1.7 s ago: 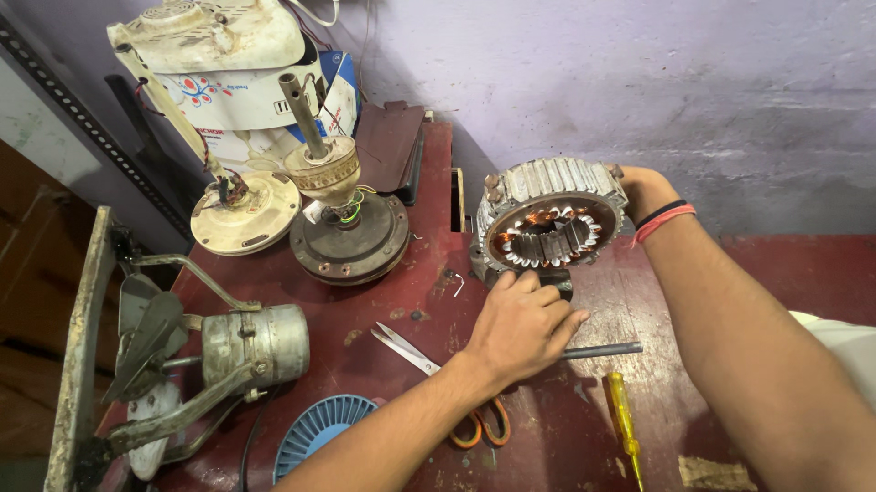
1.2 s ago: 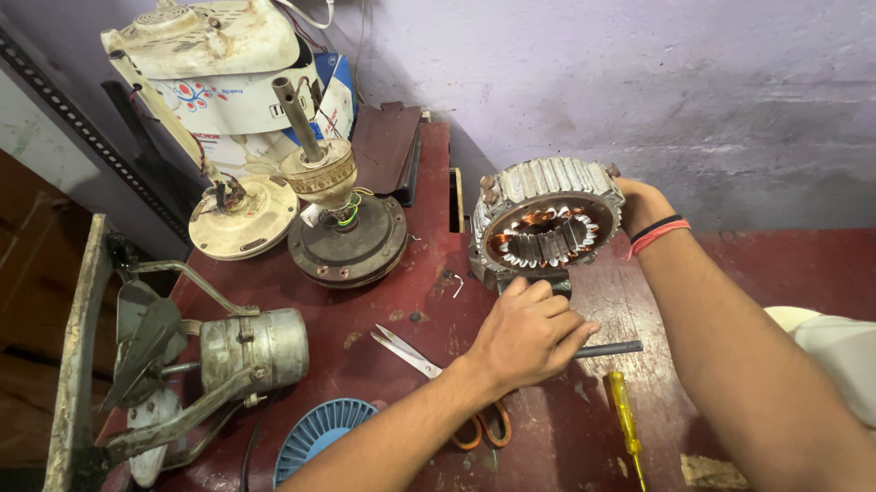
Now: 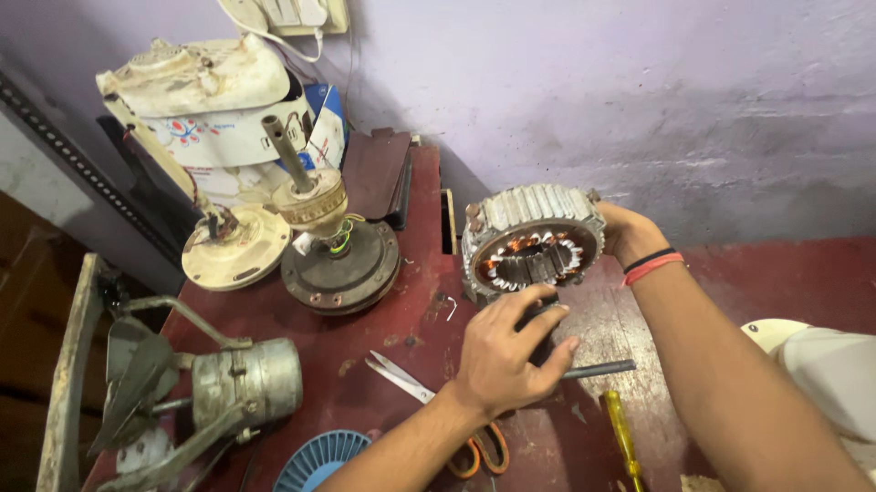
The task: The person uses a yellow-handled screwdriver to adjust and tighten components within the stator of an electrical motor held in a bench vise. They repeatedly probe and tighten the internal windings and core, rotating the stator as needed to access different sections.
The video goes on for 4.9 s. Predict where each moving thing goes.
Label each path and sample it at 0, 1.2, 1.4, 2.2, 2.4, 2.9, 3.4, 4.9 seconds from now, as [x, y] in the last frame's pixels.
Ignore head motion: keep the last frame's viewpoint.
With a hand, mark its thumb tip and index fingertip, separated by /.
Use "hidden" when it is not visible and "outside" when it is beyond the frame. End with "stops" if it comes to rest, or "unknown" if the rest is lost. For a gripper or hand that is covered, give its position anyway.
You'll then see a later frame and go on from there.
left hand: [570, 343]/[560, 314] [563, 334]/[545, 318] [551, 328]/[536, 312] [548, 323]/[540, 308] [572, 349]/[541, 338] [571, 354]/[547, 360] [572, 354]/[547, 363] [618, 414]/[591, 404]
right hand: [557, 211]/[548, 213] [482, 399]/[478, 400] [514, 387]/[506, 382] [556, 299]/[558, 298] [554, 295]/[558, 301] [572, 315]/[564, 298] [563, 203]/[559, 214] [551, 205]/[539, 203]

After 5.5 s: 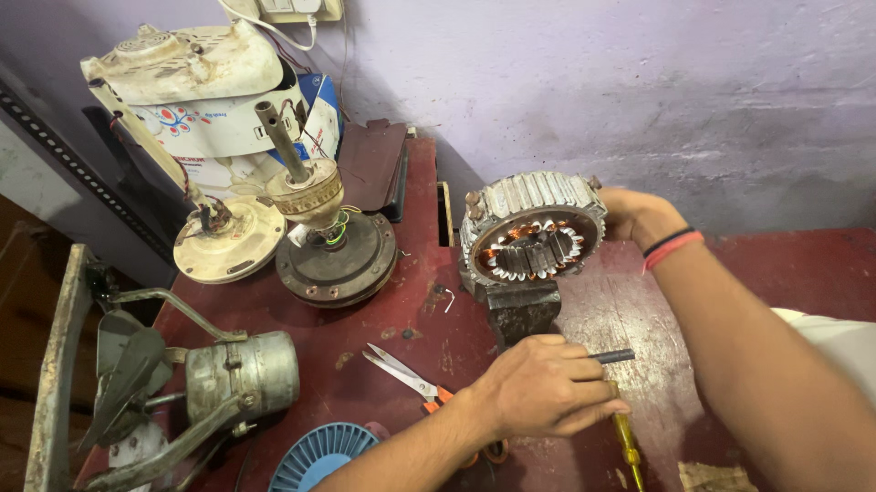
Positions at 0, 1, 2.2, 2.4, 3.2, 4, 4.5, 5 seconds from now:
yellow-handled screwdriver: [626, 436] [626, 436] [626, 436] [626, 436] [626, 436] [626, 436] [828, 397] [685, 374]
left hand: [622, 414]/[595, 401] [620, 439]/[575, 432] [619, 458]/[585, 447] [612, 409]/[572, 402] [536, 291]/[534, 285] [536, 297]/[530, 288] [531, 297]/[528, 291] [525, 293]/[531, 281]
right hand: [563, 205]/[558, 219] [548, 277]/[546, 225] [552, 279]/[549, 225] [548, 283]/[545, 228] [550, 280]/[550, 226] [629, 486]/[651, 481] [767, 397]/[763, 391] [629, 323]/[646, 325]

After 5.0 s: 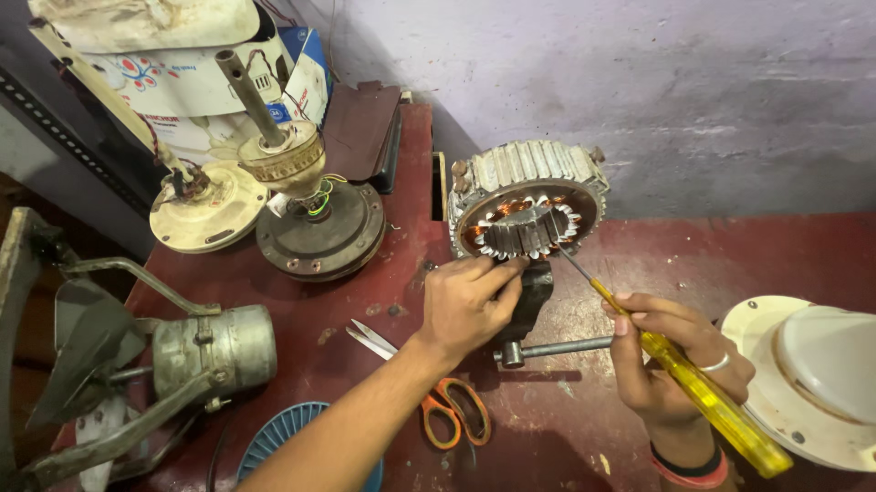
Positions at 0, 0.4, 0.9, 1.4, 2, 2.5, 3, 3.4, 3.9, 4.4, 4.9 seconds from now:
yellow-handled screwdriver: [682, 369] [661, 380] [658, 382] [642, 386] [599, 355] [593, 350] [770, 343] [740, 369] [622, 400] [600, 400] [557, 384]
left hand: [516, 274]/[522, 262] [517, 273]/[523, 261] [517, 274]/[522, 261] [516, 277]/[523, 263] [515, 274]/[523, 262] [517, 277]/[524, 263] [514, 275]/[522, 263] [515, 276]/[507, 274] [512, 265]/[489, 285] stops
right hand: [624, 310]/[641, 313] [615, 325]/[625, 326] [610, 325]/[617, 325] [594, 324]/[606, 333] [566, 308]/[576, 307] [560, 299]/[566, 296] [798, 327]/[782, 308] [721, 316]/[651, 326] [566, 328]/[578, 319] [554, 318]/[565, 314] [531, 308]/[539, 304]

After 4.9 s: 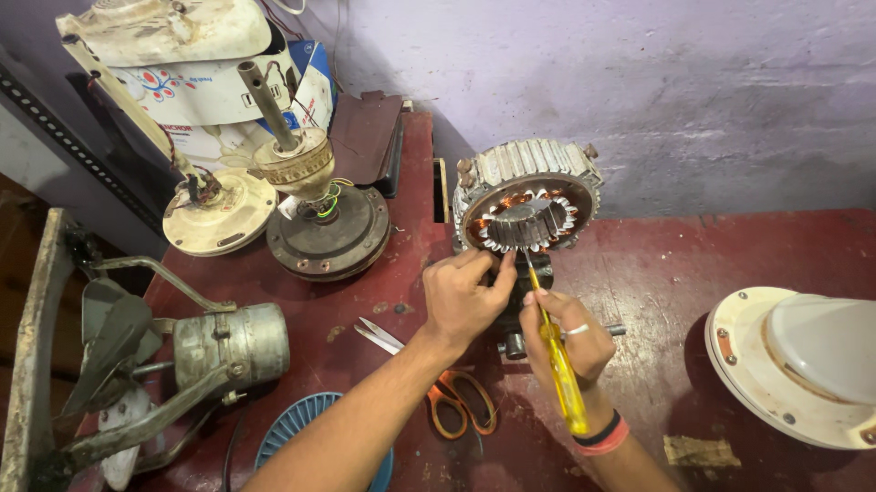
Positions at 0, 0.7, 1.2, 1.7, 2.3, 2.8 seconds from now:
yellow-handled screwdriver: [558, 358] [563, 352] [672, 345] [615, 377] stops
left hand: [511, 257]/[491, 274] [515, 259]/[495, 274] [532, 266]/[530, 251] [536, 270]/[541, 251] [533, 271]/[534, 249] [531, 273]/[530, 261]
right hand: [532, 296]/[539, 291] [531, 289]/[538, 286] [652, 359]/[661, 378] [631, 348]/[640, 343] [541, 250]/[537, 199] [543, 253]/[544, 198]

